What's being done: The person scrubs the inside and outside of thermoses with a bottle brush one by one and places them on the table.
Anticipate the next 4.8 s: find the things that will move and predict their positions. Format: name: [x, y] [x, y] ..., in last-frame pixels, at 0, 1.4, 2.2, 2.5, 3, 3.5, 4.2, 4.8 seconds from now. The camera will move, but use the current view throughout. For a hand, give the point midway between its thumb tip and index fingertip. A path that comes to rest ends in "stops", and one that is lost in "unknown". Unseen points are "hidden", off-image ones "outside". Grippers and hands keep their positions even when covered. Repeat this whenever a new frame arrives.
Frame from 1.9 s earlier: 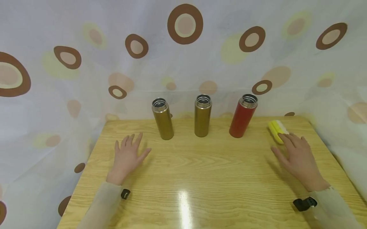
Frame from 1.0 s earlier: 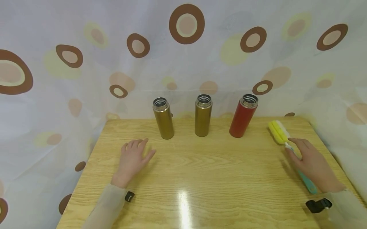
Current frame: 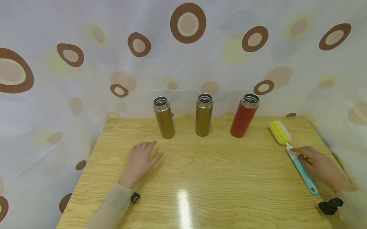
bottle brush with yellow sponge and teal handle: [293, 155] [288, 151] [297, 145] [298, 144] [296, 141] [293, 138] [284, 138] [279, 135]
left hand: [165, 146] [165, 145] [163, 143] [163, 142] [163, 141] [164, 141] [163, 128] [163, 119]
right hand: [294, 152] [287, 153] [296, 143] [296, 146] [293, 142] [291, 136] [281, 137] [279, 131]

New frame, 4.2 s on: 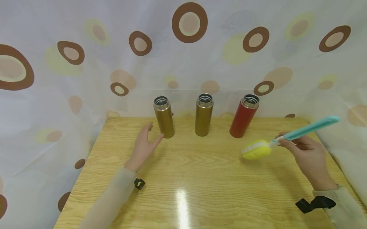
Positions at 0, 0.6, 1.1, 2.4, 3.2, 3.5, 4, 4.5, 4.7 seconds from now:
bottle brush with yellow sponge and teal handle: [284, 138] [279, 136] [279, 135] [279, 136] [279, 131] [276, 132] [281, 122] [286, 106] [280, 103]
gold thermos: [165, 118] [165, 118] [165, 118] [174, 130] [190, 144] [197, 148] [201, 151] stops
left hand: [163, 128] [163, 118] [167, 112] [180, 122] [197, 137] [203, 141] [208, 144] stops
right hand: [280, 137] [278, 131] [278, 131] [278, 130] [279, 128] [280, 123] [286, 115] [293, 100] [289, 96]

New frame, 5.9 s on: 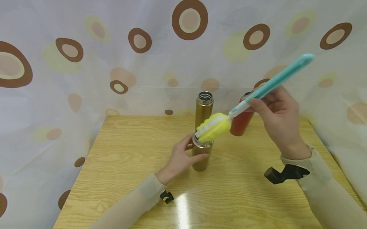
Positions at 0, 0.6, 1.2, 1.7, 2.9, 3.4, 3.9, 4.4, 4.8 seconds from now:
bottle brush with yellow sponge and teal handle: [248, 102] [231, 107] [218, 115] [214, 120] [208, 123] [207, 125] [205, 133] [204, 135] [208, 131]
right hand: [253, 97] [236, 101] [224, 108] [220, 114] [215, 100] [213, 106] [207, 119] [209, 117] [216, 108]

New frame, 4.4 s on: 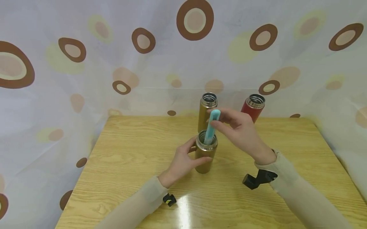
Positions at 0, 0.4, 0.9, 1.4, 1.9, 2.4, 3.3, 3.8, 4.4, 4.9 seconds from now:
bottle brush with yellow sponge and teal handle: [209, 138] [213, 134] [209, 140] [210, 139] [219, 131] [209, 140] [209, 141] [221, 134] [210, 140] [221, 134]
gold thermos: [205, 152] [205, 152] [205, 152] [204, 152] [200, 148] [199, 148] [197, 148] stops
right hand: [214, 120] [222, 111] [216, 123] [221, 119] [244, 106] [232, 124] [232, 127] [251, 116] [236, 127] [252, 116]

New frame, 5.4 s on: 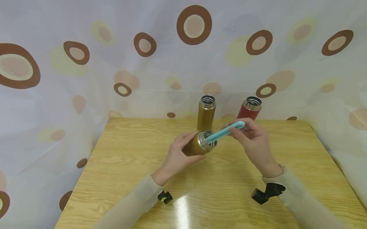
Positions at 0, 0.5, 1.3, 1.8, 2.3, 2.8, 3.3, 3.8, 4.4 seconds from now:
bottle brush with yellow sponge and teal handle: [207, 140] [212, 136] [206, 140] [216, 134] [209, 139] [216, 133] [208, 139] [214, 136] [211, 139]
right hand: [233, 127] [244, 118] [227, 129] [244, 117] [226, 130] [235, 122] [226, 131] [235, 125] [231, 131]

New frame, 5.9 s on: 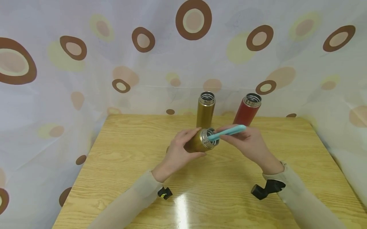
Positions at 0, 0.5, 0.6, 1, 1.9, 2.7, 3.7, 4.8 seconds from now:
bottle brush with yellow sponge and teal handle: [206, 139] [212, 135] [217, 131] [221, 129] [231, 124] [238, 121] [243, 119] [248, 118]
gold thermos: [195, 142] [194, 142] [192, 141] [193, 140] [189, 139] [185, 138] [182, 138] [181, 137]
left hand: [207, 140] [205, 139] [202, 139] [202, 138] [200, 138] [196, 136] [193, 136] [192, 135]
right hand: [223, 133] [232, 124] [236, 121] [242, 118] [257, 112] [264, 109] [269, 109] [274, 108]

